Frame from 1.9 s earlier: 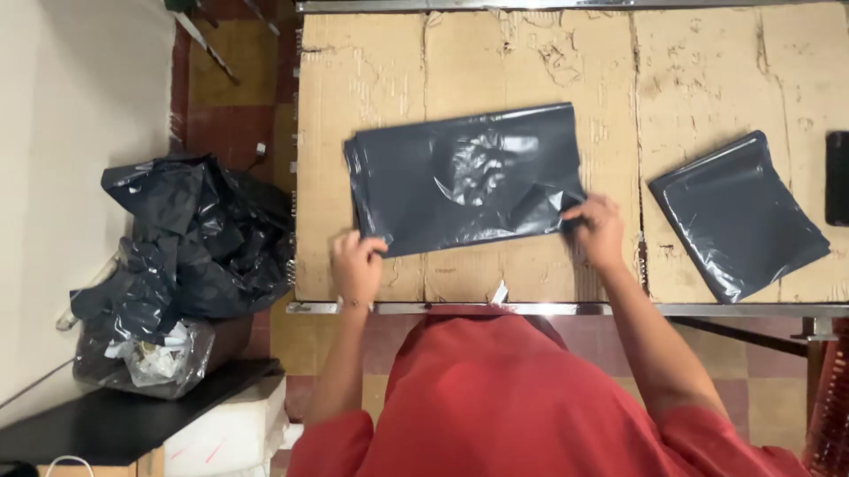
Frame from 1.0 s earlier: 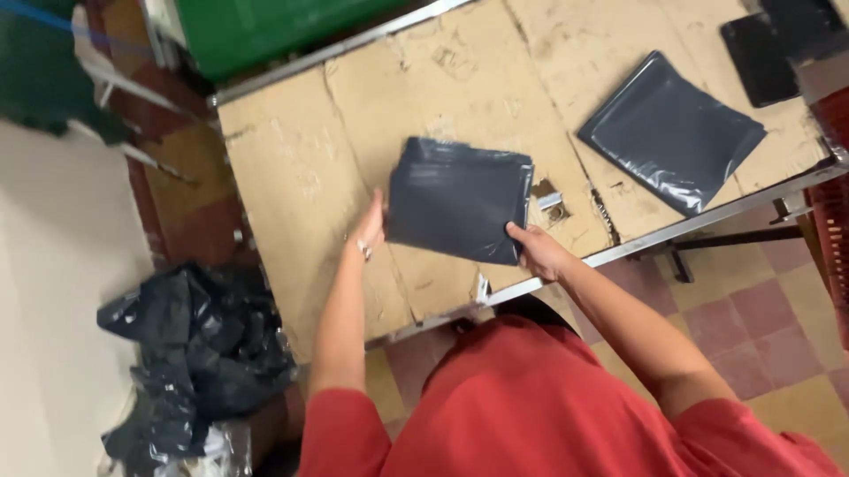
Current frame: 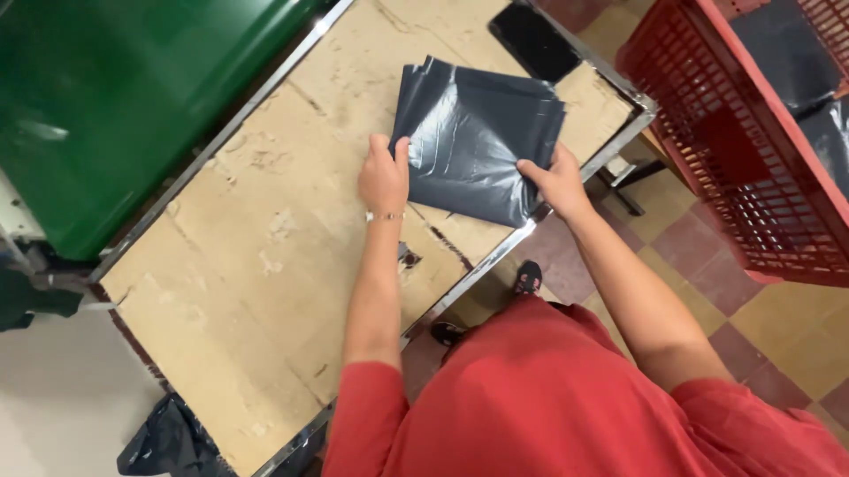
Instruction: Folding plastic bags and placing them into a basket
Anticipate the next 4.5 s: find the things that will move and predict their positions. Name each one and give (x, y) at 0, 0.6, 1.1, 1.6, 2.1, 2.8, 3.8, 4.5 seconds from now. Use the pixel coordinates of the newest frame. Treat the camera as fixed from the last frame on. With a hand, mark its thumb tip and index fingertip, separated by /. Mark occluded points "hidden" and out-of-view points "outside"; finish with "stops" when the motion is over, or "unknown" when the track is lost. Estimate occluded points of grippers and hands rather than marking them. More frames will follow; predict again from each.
black plastic bag bundle: (478, 143) (490, 134) (507, 137) (736, 31) (822, 39) (744, 78) hidden (761, 98)
black plastic bag bundle: (483, 140) (482, 142) (482, 153) (645, 97) (779, 66) hidden hidden hidden
left hand: (407, 140)/(386, 145) (415, 133)/(406, 146) (440, 132)/(423, 128) (678, 72)/(634, 63) (499, 143)/(483, 122) (492, 161)/(481, 146) (426, 248)/(415, 241) (343, 308)/(336, 301)
right hand: (522, 161)/(529, 144) (529, 151)/(534, 137) (531, 145)/(562, 91) (780, 35)/(756, 46) (832, 77)/(829, 84) (762, 110)/(753, 113) (721, 21)/(717, 18) (440, 179)/(443, 175)

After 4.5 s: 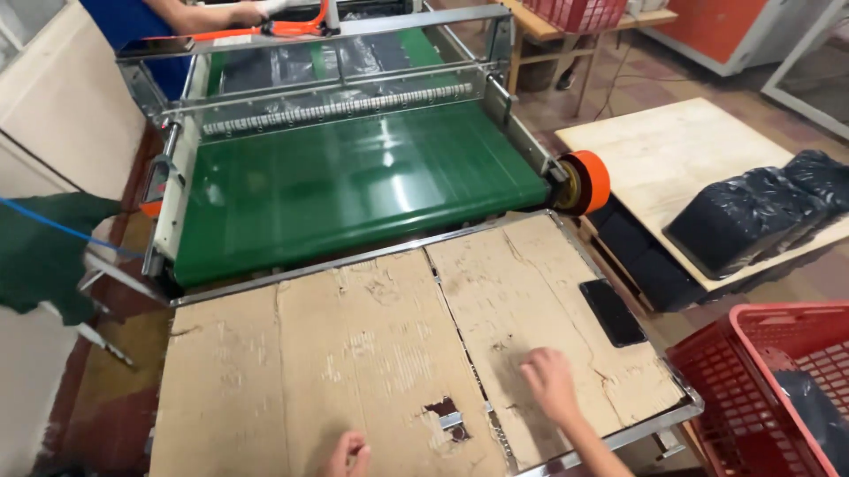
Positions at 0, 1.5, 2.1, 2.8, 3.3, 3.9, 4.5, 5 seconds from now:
black plastic bag bundle: (371, 64) (414, 174) (453, 283) (488, 313) (462, 304) (459, 302) (469, 321) (473, 315)
black plastic bag bundle: (265, 77) (270, 222) (278, 338) (270, 353) stops
left hand: (368, 443)/(363, 433) (285, 303)/(278, 303) (394, 448)/(370, 389) (429, 395)/(428, 380) (405, 382)/(396, 395) (404, 408)/(397, 412) (412, 403)/(399, 414) (393, 329)/(387, 335)
right hand: (526, 363)/(525, 361) (460, 224)/(452, 231) (549, 355)/(538, 338) (554, 259)/(558, 249) (564, 363)/(581, 365) (568, 335)/(573, 339) (564, 345)/(574, 346) (553, 309)/(557, 286)

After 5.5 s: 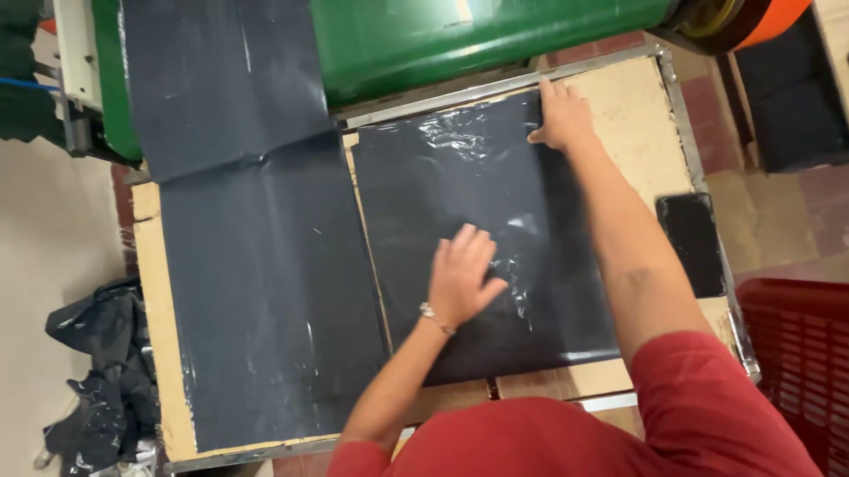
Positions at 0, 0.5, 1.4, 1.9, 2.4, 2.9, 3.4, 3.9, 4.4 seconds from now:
black plastic bag bundle: (484, 232) (489, 295) (503, 298) (564, 301) (564, 299) (575, 297) stops
black plastic bag bundle: (259, 225) (259, 225) (259, 225) (259, 225) (259, 225) (296, 303) (290, 291) (279, 260) (247, 263)
left hand: (498, 277)/(487, 242) (350, 234)/(398, 224) (460, 391)/(451, 390) (497, 261)/(498, 279) (477, 318)/(461, 279) (284, 393)/(266, 371) (281, 392)/(280, 393) (285, 397)/(275, 389) (263, 454)/(233, 398)
right hand: (529, 138)/(543, 81) (577, 269)/(566, 277) (487, 393)/(474, 360) (582, 377)/(568, 367) (560, 374)/(563, 375) (352, 313)/(387, 299) (336, 321)/(374, 305) (337, 317)/(369, 296) (283, 348)/(297, 313)

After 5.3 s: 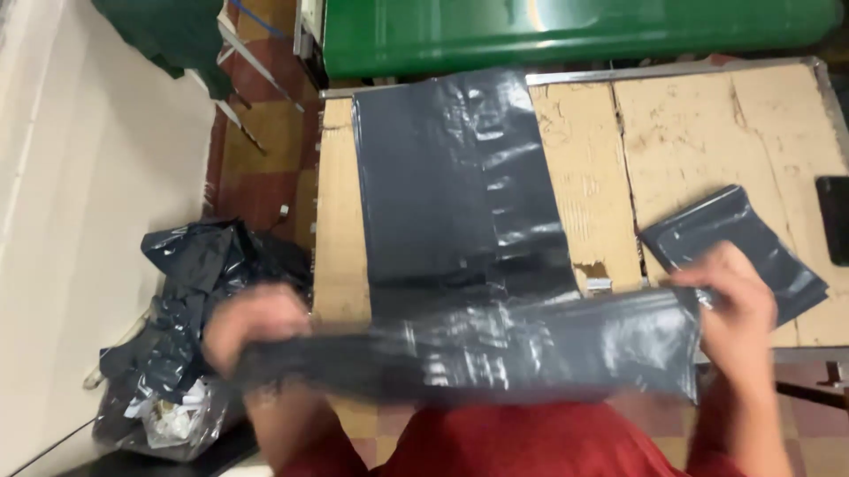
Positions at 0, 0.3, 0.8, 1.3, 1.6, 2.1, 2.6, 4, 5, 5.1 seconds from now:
black plastic bag bundle: (730, 245) (730, 245) (730, 245) (730, 245) (730, 245) (730, 245) (730, 245) (730, 245) (703, 259) (702, 251)
black plastic bag bundle: (467, 265) (457, 177) (459, 165) (457, 157) (452, 160) (459, 216) (456, 225) (521, 263) (806, 272) (813, 270)
left hand: (288, 312)/(299, 310) (304, 127)/(332, 140) (365, 161)/(356, 155) (463, 160)/(464, 149) (445, 157)/(453, 147) (368, 208)/(369, 192) (375, 280)/(381, 254) (452, 233)/(462, 254) (729, 232)/(711, 219) (740, 221)/(722, 211)
right hand: (663, 286)/(666, 276) (553, 121)/(564, 118) (509, 92)/(530, 68) (501, 91)/(514, 64) (500, 92)/(504, 85) (553, 213)/(546, 200) (545, 240)/(545, 213) (545, 307)/(537, 315) (770, 301)/(776, 299) (787, 304)/(807, 299)

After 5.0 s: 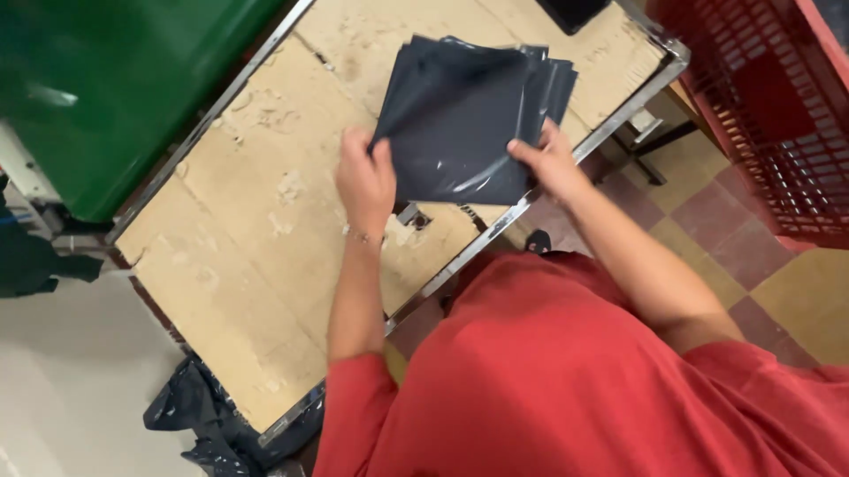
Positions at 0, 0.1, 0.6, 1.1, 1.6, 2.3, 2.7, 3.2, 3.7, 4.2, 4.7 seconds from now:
black plastic bag bundle: (486, 117) (489, 105) (484, 125) (475, 128) (743, 74) hidden hidden hidden hidden hidden hidden
black plastic bag bundle: (464, 122) (489, 103) (498, 107) (527, 92) outside outside outside hidden hidden hidden hidden
black plastic bag bundle: hidden hidden hidden hidden hidden hidden hidden outside (90, 101) (140, 225) (225, 292)
black plastic bag bundle: hidden hidden hidden hidden hidden hidden hidden outside outside (391, 57) (391, 57)
left hand: (382, 143)/(368, 139) (413, 106)/(400, 107) (434, 91)/(420, 96) (480, 71)/(467, 58) outside (527, 79)/(526, 78) (388, 108)/(392, 116) (189, 141)/(204, 144) (164, 176)/(193, 170) (221, 311)/(236, 304) (226, 440)/(253, 401)
right hand: (503, 142)/(514, 130) (530, 125)/(542, 107) (534, 127)/(550, 115) (563, 89)/(601, 14) outside outside outside outside/(323, 10) outside/(328, 4) (346, 182)/(338, 216) (380, 243)/(374, 228)

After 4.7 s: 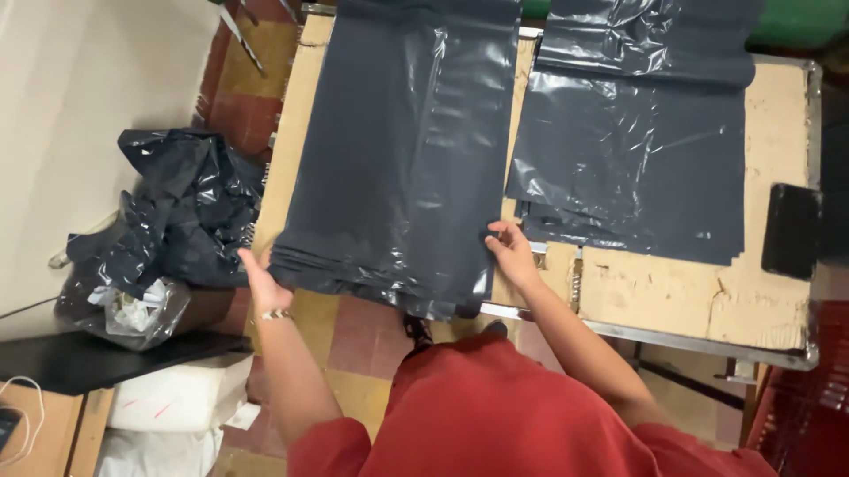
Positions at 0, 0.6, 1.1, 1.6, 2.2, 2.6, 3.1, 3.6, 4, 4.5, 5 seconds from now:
black plastic bag bundle: (401, 156) (381, 177) (363, 177) (354, 144) (397, 38) (395, 85) (402, 107) (378, 97) (393, 99) (410, 102) (408, 97)
left hand: (239, 241)/(278, 234) (292, 220)/(288, 218) (297, 235)/(295, 228) (242, 185)/(251, 188) (328, 177)/(303, 176) (331, 182)/(321, 186) (322, 183)/(315, 184) (358, 212)/(359, 197) (405, 167)/(402, 129) (389, 98)/(369, 68) (425, 111)/(422, 92)
right hand: (487, 237)/(494, 222) (470, 240)/(479, 244) (479, 243)/(501, 213) (549, 199)/(540, 183) (503, 171)/(522, 175) (496, 181)/(521, 168) (511, 183)/(525, 169) (452, 218)/(458, 191) (426, 175)/(427, 143) (472, 80)/(494, 52) (477, 50)/(492, 49)

